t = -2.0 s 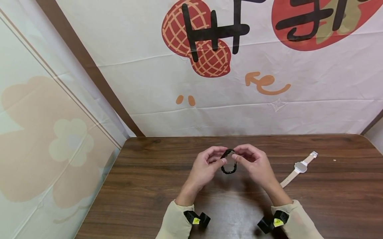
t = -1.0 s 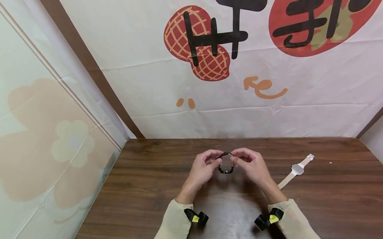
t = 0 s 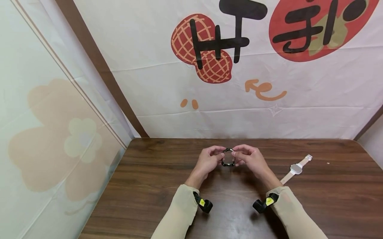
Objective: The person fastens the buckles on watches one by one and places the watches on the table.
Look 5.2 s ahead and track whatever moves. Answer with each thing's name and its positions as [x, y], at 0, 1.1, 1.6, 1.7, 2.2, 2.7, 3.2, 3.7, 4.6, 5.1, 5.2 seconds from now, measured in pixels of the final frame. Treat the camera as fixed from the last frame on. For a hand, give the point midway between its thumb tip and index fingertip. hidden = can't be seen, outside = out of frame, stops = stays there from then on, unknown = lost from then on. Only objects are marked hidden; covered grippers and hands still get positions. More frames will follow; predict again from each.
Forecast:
left hand: [217, 151] [217, 154] [216, 155] [215, 155] [213, 151] [213, 147] [213, 143] [220, 146] [242, 159] [254, 170] [256, 171]
right hand: [224, 151] [223, 154] [223, 155] [223, 155] [222, 155] [221, 155] [222, 155] [231, 151] [275, 148] [290, 151] [293, 152]

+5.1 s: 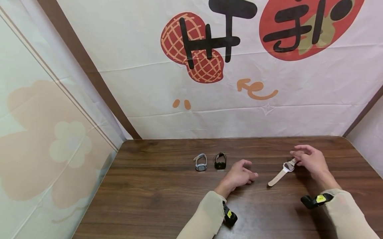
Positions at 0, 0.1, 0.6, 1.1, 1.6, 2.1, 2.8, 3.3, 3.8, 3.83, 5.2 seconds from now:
white watch: [288, 167] [288, 167] [288, 167] [288, 167] [288, 167] [283, 167] [270, 161] [258, 155] [250, 154] [250, 154] [239, 154]
left hand: [248, 169] [249, 170] [258, 176] [262, 178] [262, 179] [254, 176] [236, 163] [221, 155] [213, 152] [212, 152] [203, 147]
right hand: [283, 150] [286, 150] [292, 153] [292, 154] [291, 152] [287, 150] [280, 148] [272, 146] [264, 144] [264, 144] [254, 146]

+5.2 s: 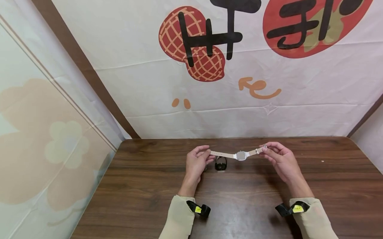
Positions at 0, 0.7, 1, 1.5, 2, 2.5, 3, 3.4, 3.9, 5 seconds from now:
white watch: [241, 156] [239, 159] [239, 160] [235, 162] [232, 165] stops
left hand: [202, 148] [203, 145] [206, 146] [208, 147] [213, 147] [217, 149] [220, 150] [223, 153] stops
right hand: [256, 147] [253, 144] [252, 146] [246, 148] [240, 149] [238, 149] [234, 151] [232, 152] [230, 153] [226, 155]

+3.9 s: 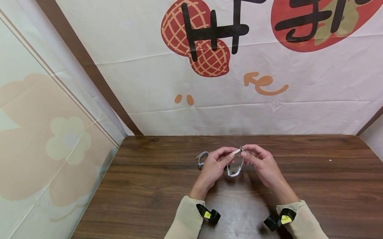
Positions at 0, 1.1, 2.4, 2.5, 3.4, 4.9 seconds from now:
white watch: [235, 165] [235, 166] [242, 162] stops

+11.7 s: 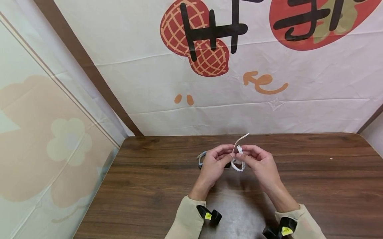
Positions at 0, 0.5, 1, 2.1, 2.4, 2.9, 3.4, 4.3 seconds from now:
white watch: [238, 159] [237, 157] [236, 159] [235, 164] [235, 164] [235, 164] [234, 165] [232, 167]
left hand: [228, 151] [228, 150] [225, 149] [222, 151] [221, 150] [221, 153] [219, 154] [218, 156]
right hand: [230, 152] [230, 151] [229, 152] [225, 159] stops

